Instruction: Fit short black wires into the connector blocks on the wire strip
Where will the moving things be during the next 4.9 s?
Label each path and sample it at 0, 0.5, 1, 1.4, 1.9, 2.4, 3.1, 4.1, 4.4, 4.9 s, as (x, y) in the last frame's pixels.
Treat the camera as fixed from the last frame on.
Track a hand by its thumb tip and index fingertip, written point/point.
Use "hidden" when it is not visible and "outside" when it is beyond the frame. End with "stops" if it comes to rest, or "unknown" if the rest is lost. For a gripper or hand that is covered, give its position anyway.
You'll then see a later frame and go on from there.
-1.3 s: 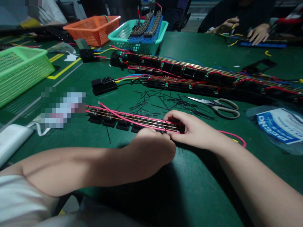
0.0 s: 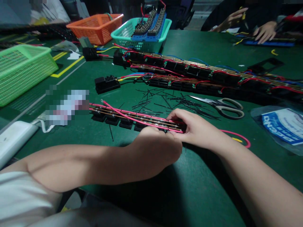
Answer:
scissors with gray and black handles: (220, 105) (220, 105) (220, 105) (220, 105) (220, 105) (220, 105) (220, 105) (242, 111) outside (290, 142)
left hand: (164, 139)/(163, 149) (165, 142)/(164, 149) (165, 143)/(162, 152) (169, 143)/(166, 151) (170, 144)/(167, 152) unknown
right hand: (171, 133)/(169, 123) (172, 132)/(169, 124) (172, 132)/(170, 125) (171, 132)/(170, 125) (170, 131)/(171, 125) (170, 131)/(171, 124) (181, 124)/(178, 119) (242, 121)/(241, 116) (264, 124)/(270, 121) (271, 161)/(264, 146)

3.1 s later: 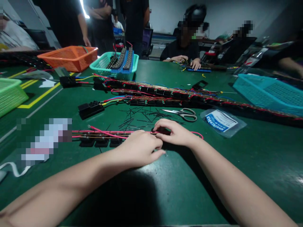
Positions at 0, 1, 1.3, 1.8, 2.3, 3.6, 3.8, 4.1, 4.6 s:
scissors with gray and black handles: (182, 113) (193, 116) (216, 115) (214, 132) hidden (214, 153) stops
left hand: (160, 147)/(156, 147) (157, 139)/(150, 135) (156, 139)/(149, 135) (156, 140)/(149, 135) (156, 139)/(150, 133) (156, 138)/(150, 132) (156, 138)/(150, 132) (155, 138)/(150, 131) (173, 155)/(178, 153)
right hand: (159, 133)/(156, 130) (195, 123)/(194, 119) (203, 123)/(206, 121) (210, 145)/(207, 137) unknown

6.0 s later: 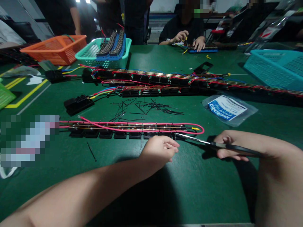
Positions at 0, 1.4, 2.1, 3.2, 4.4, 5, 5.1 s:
scissors with gray and black handles: (218, 145) hidden (203, 145) (199, 144) (198, 144) (201, 144) (201, 144)
left hand: (177, 150)/(178, 148) (156, 126)/(150, 130) (166, 139)/(163, 145) (161, 141)/(164, 149) (162, 144)/(163, 149) (161, 125)/(153, 130) (142, 113)/(136, 116)

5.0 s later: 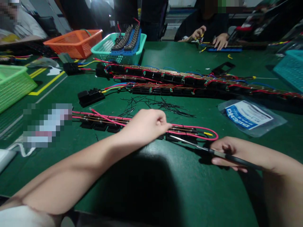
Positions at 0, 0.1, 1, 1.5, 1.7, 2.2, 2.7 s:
black connector strip with looped pink wire: (143, 127) (143, 127) (137, 125) stops
scissors with gray and black handles: (214, 152) (215, 152) (202, 144) (193, 139) (194, 145) (191, 146) (190, 146)
left hand: (172, 126)/(163, 130) (152, 112)/(145, 114) (155, 139)/(153, 147) (151, 138)/(149, 143) (150, 137)/(148, 144) (149, 137)/(145, 145) (149, 137)/(145, 145)

